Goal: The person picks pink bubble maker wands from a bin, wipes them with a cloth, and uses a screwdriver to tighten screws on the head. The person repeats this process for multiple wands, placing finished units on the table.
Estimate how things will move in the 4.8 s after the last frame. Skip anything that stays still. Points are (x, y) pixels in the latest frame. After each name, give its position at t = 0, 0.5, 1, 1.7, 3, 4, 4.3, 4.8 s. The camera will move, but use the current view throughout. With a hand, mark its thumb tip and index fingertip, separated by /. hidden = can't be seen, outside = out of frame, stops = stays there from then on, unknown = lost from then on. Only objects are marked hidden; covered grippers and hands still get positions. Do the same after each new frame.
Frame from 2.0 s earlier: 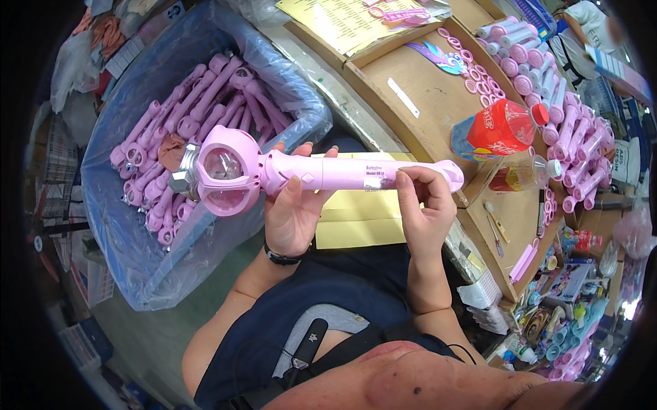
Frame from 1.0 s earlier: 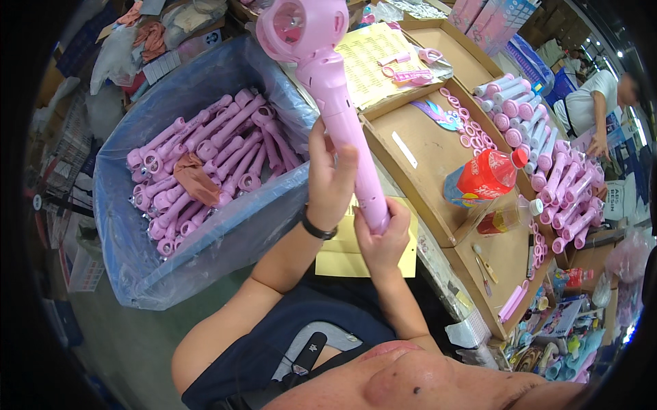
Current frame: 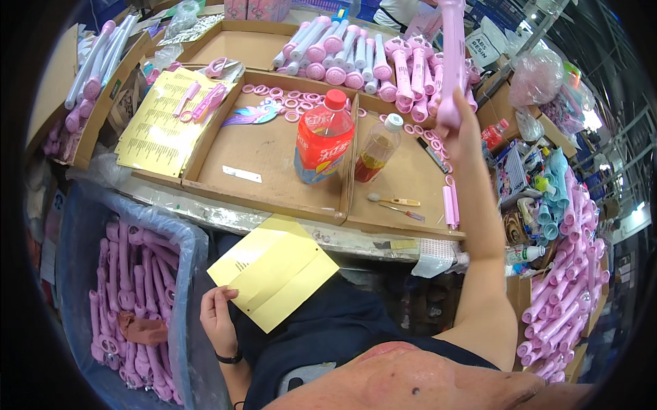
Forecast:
pink bubble wand: (453, 41) (443, 61) (425, 66) stops
folded yellow label sheet: (273, 273) (270, 273) (251, 276) (218, 157) (251, 147) stops
stack of yellow printed label sheets: (164, 123) (164, 123) (164, 123) (164, 123) (161, 116) (172, 56) (138, 233) (228, 286)
left hand: (218, 293)/(225, 288) (208, 287)/(203, 279) (193, 295)/(194, 285) (193, 150)/(180, 150) (119, 133)/(123, 131) (114, 155)/(127, 152) (79, 253)/(107, 220) (201, 320)/(194, 293)
right hand: (457, 92)/(443, 95) (441, 69)/(442, 79) (417, 146)/(418, 140) (255, 200)/(256, 191) (181, 112)/(184, 103) (179, 90)/(178, 83) (203, 261)/(176, 261) (270, 267)/(267, 233)

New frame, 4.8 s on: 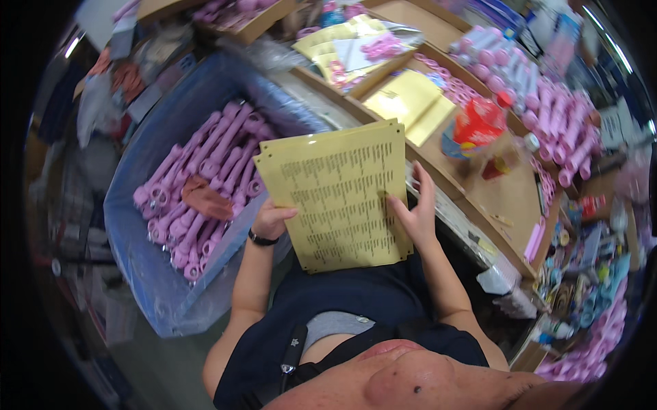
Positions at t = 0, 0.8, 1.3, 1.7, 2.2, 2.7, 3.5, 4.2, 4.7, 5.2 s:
folded yellow label sheet: (411, 105) (411, 105) (411, 105) (411, 105) (411, 105) (411, 105) (411, 105) (408, 108) (475, 135) (519, 208)
stack of yellow printed label sheets: (339, 197) (382, 178) (388, 150) (473, 207) (508, 228) (514, 208) (524, 199) (530, 191) stops
yellow toothbrush and thin hand tool: (500, 221) (500, 221) (481, 218) (537, 185) (556, 178) (575, 221) (537, 192) (538, 193) (527, 191) (573, 201)
black and silver marker: hidden (545, 195) (545, 195) (539, 188) (551, 210) (562, 235) (528, 207) (535, 200) (523, 202) (553, 220)
left hand: (290, 212)/(300, 188) (333, 208)/(338, 191) (336, 200)/(342, 173) (421, 217)/(428, 208) (494, 216)/(496, 211) (505, 195)/(504, 187) (491, 228)/(492, 221) (381, 113)/(368, 88) (403, 119)/(406, 103) (487, 189)/(495, 186)
right hand: (389, 198)/(402, 171) (416, 249)/(413, 236) (489, 232)/(492, 222) (538, 197)/(538, 196) (548, 197)/(548, 200) (563, 234)/(558, 237) (529, 202)/(528, 213) (486, 209)/(488, 208) (515, 198)/(534, 188) (557, 209)/(557, 203)

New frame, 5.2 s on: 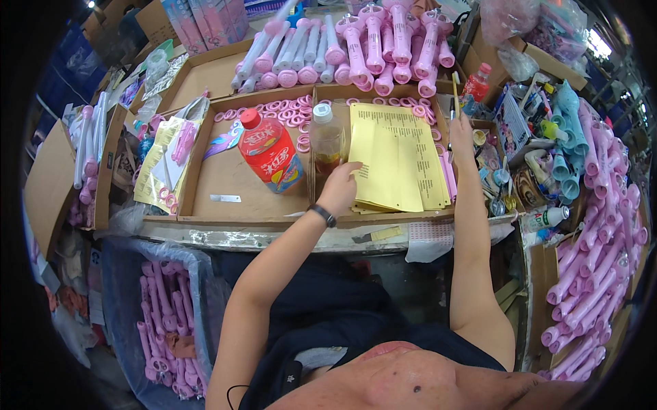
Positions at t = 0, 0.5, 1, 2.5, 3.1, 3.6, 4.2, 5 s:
yellow toothbrush and thin hand tool: (456, 99) (411, 129) hidden (409, 147) stops
black and silver marker: (452, 133) (402, 140) stops
small clear tea bottle with white cap: (327, 141) (327, 141) (327, 141) (340, 94) (332, 94) (461, 64) (454, 78) (450, 82)
left hand: (351, 177)/(359, 165) (380, 193)/(375, 188) (293, 303)/(294, 298) (264, 285)/(280, 282) (260, 286)/(275, 283) (260, 287)/(275, 284) (259, 288)/(274, 283) (264, 290)/(280, 282)
right hand: (448, 120)/(443, 115) (422, 132)/(422, 132) (384, 118)/(386, 113) (335, 118)/(352, 90) (316, 95)/(350, 66) (454, 50)/(485, 47) (444, 73)/(472, 67) (467, 99)/(493, 95)

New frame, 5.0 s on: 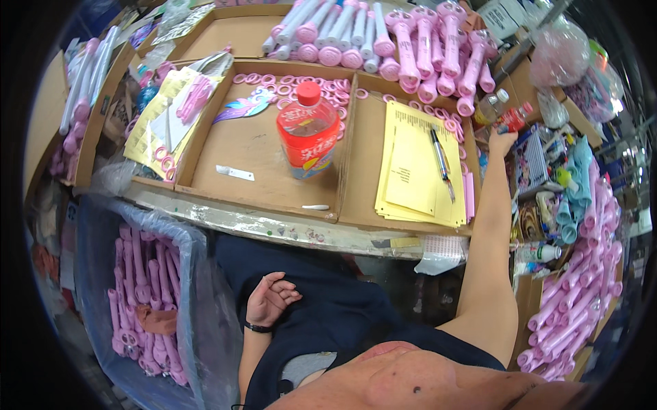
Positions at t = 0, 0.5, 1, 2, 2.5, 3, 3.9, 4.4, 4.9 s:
large bottle with red label and cap: (309, 132) (304, 128) (405, 91) (376, 112) stops
bunch of pink plastic parts: (195, 98) (195, 98) (195, 98) (195, 98) (195, 98) (191, 105) (174, 56) (162, 71) (155, 75)
long thin metal tool: (168, 126) (168, 126) (168, 126) (178, 125) (182, 125) (181, 97) (182, 50) (181, 56) (227, 137)
left hand: (261, 279)/(280, 274) (266, 277)/(285, 271) (266, 281)/(286, 275) (211, 312)/(211, 301) (201, 310)/(193, 304) (207, 309)/(194, 301) (217, 317)/(206, 308) (217, 317)/(206, 310) (211, 310)/(198, 305)
right hand: (491, 124)/(516, 127) (286, 136)/(341, 76) (397, 104)/(430, 64) (216, 114)/(195, 104) (176, 116)/(186, 108) (216, 106)/(198, 89) (174, 52)/(179, 48) (166, 53)/(174, 51) (251, 96)/(259, 111)

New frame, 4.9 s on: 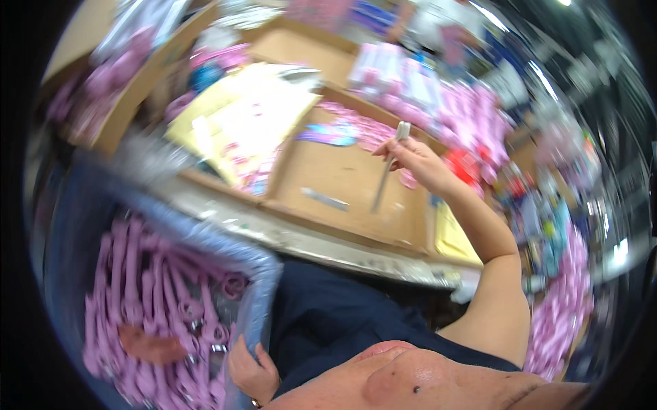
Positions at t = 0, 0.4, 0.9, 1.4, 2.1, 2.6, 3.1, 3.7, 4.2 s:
long thin metal tool: (389, 168) (581, 211) hidden hidden hidden hidden hidden hidden hidden
salmon-orange cloth: (151, 345) (151, 345) (151, 345) (151, 345) (151, 345) (145, 344) (167, 334) (262, 337) (295, 298)
left hand: (259, 346)/(240, 339) (277, 333)/(261, 320) (380, 270)/(380, 253) (410, 265)/(415, 240) (341, 329)/(323, 318) (152, 349)/(158, 345) (156, 349)/(156, 337) (276, 329)/(269, 314) (330, 300)/(327, 273)
right hand: (394, 135)/(380, 149) (589, 199)/(585, 205) (552, 204)/(555, 196) (554, 193)/(562, 190) (303, 394)/(289, 391) (221, 310)/(224, 304) (222, 335)/(214, 318) (304, 376)/(304, 367) (331, 263)/(316, 249)

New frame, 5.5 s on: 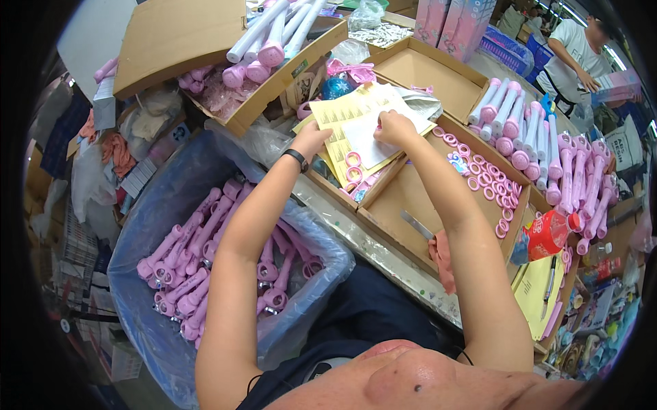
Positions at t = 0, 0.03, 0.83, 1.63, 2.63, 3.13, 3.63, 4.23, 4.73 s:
single yellow label sheet: (344, 123) (344, 123) (361, 86) (359, 133) (372, 122) stops
small pink plastic ring: (381, 121) (381, 121) hidden (410, 117) hidden hidden hidden hidden hidden
left hand: (331, 129)/(330, 117) (330, 129)/(330, 118) (315, 111)/(329, 96) (313, 140)/(310, 123) (346, 180)/(348, 167) (384, 213)/(388, 202) (381, 218)/(392, 207) (384, 221)/(392, 208) (394, 225)/(393, 209)
right hand: (376, 132)/(382, 124) (379, 128)/(384, 122) (408, 99)/(405, 97) (410, 115)/(407, 108) (347, 151)/(355, 149) (351, 146)/(353, 147) (350, 151)/(350, 150) stops

